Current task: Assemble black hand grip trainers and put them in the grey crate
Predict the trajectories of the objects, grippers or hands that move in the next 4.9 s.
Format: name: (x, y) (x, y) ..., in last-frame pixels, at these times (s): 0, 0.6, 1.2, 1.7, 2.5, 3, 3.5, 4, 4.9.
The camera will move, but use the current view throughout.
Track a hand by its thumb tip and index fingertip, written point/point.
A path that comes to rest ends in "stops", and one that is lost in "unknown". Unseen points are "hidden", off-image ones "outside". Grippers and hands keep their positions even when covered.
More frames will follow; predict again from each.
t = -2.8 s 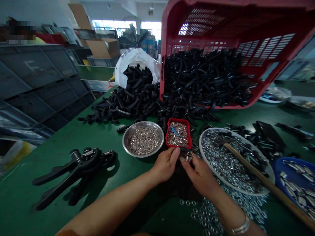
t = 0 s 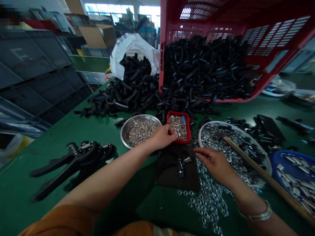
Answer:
wooden-handled hammer: (257, 168) (257, 168) (257, 168) (257, 168) (252, 168) (221, 181) (216, 184) (265, 171) (256, 174)
left hand: (176, 135)/(174, 134) (177, 150)/(179, 148) (181, 153)/(178, 151) (185, 181)/(181, 157) (182, 183)/(182, 149) (182, 183)/(181, 150) (180, 183)/(181, 149) (179, 183)/(179, 157) (175, 153)/(173, 144)
right hand: (197, 154)/(193, 152) (196, 157)/(192, 158) (194, 157)/(191, 155) (199, 169)/(189, 157) (251, 170)/(251, 174) (242, 212)/(232, 192) (239, 217)/(230, 197) (269, 183)/(272, 177) (190, 133)/(189, 132)

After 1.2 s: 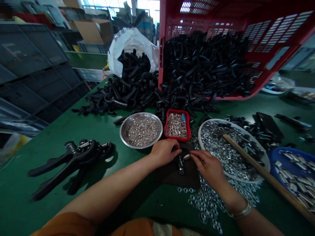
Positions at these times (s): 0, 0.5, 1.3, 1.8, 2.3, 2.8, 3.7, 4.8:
wooden-handled hammer: (256, 166) (256, 166) (252, 166) (221, 179) (216, 183) (265, 168) (244, 168) (244, 168)
left hand: (181, 151)/(178, 149) (186, 178)/(181, 155) (182, 180)/(182, 147) (182, 181)/(181, 147) (181, 181)/(181, 146) (179, 180)/(180, 155) (175, 150)/(172, 142) (178, 155)/(174, 142)
right hand: (194, 155)/(191, 153) (198, 167)/(189, 154) (251, 167)/(250, 171) (241, 208)/(232, 189) (238, 212)/(230, 193) (267, 179)/(271, 174) (190, 131)/(189, 129) (181, 117)/(184, 115)

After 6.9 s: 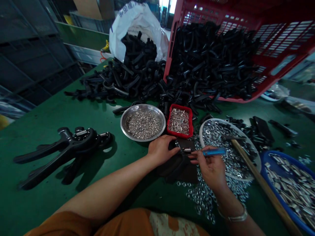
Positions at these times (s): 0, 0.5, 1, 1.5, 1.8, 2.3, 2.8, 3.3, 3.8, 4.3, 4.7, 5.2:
black hand grip trainer: (180, 155) (180, 155) (181, 153) (178, 152) (178, 152) (178, 152) (178, 152) (180, 153) (181, 153) (176, 157) (176, 157) (174, 154)
blue-handled awl: (209, 153) (197, 151) (193, 138) (191, 114) (179, 113) stops
left hand: (180, 147)/(177, 138) (180, 148)/(177, 139) (179, 143)/(177, 135) (162, 129)/(162, 124) (151, 127)/(150, 126) (147, 123)/(146, 122) (166, 135)/(166, 134) (177, 146)/(177, 145) (178, 146)/(177, 145) (184, 145)/(182, 149) (175, 136)/(178, 137) (175, 142)/(177, 142)
right hand: (197, 153)/(201, 151) (189, 152)/(190, 150) (187, 144)/(189, 140) (187, 118)/(192, 120) (157, 123)/(159, 122) (153, 125)/(153, 125) (191, 137)/(188, 139) (195, 145)/(190, 144) (198, 149)/(193, 148) (184, 147)/(182, 145) (185, 151)/(184, 150) (186, 152)/(184, 151)

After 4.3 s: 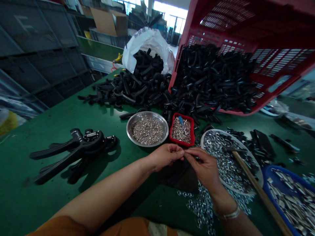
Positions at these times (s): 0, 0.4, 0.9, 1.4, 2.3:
black hand grip trainer: (179, 166) (179, 166) (177, 161) (181, 162) (188, 162)
left hand: (186, 153)/(184, 156) (178, 144)/(181, 144) (177, 150)/(179, 149) (182, 154)/(182, 153) (181, 160)/(183, 158)
right hand: (186, 155)/(185, 153) (187, 159)/(186, 158) (188, 160)/(186, 159) (190, 168)/(183, 159) (192, 171)/(187, 161)

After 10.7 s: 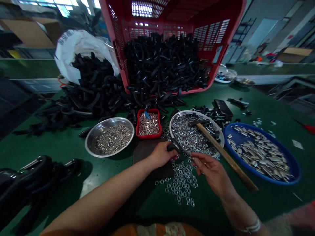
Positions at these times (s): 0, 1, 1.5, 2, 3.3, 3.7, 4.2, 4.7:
black plastic grip handle: (173, 147) (156, 154) (152, 165) (148, 161) (150, 160) (148, 162) (146, 161) (143, 161)
small metal clip: (188, 155) (167, 147) (158, 149) (157, 145) (152, 144) (149, 143) (149, 143) (145, 144)
left hand: (178, 153)/(178, 150) (167, 153)/(165, 150) (160, 158)/(163, 158) (152, 146)/(158, 151) (153, 145)/(157, 150) (155, 145)/(154, 150) (153, 145)/(154, 150) (149, 143)/(152, 149)
right hand: (195, 159)/(192, 153) (171, 149)/(169, 145) (164, 149)/(160, 146) (182, 139)/(182, 137) (159, 149)/(154, 144) (179, 125)/(177, 123) (191, 112)/(194, 111) (158, 147)/(157, 144)

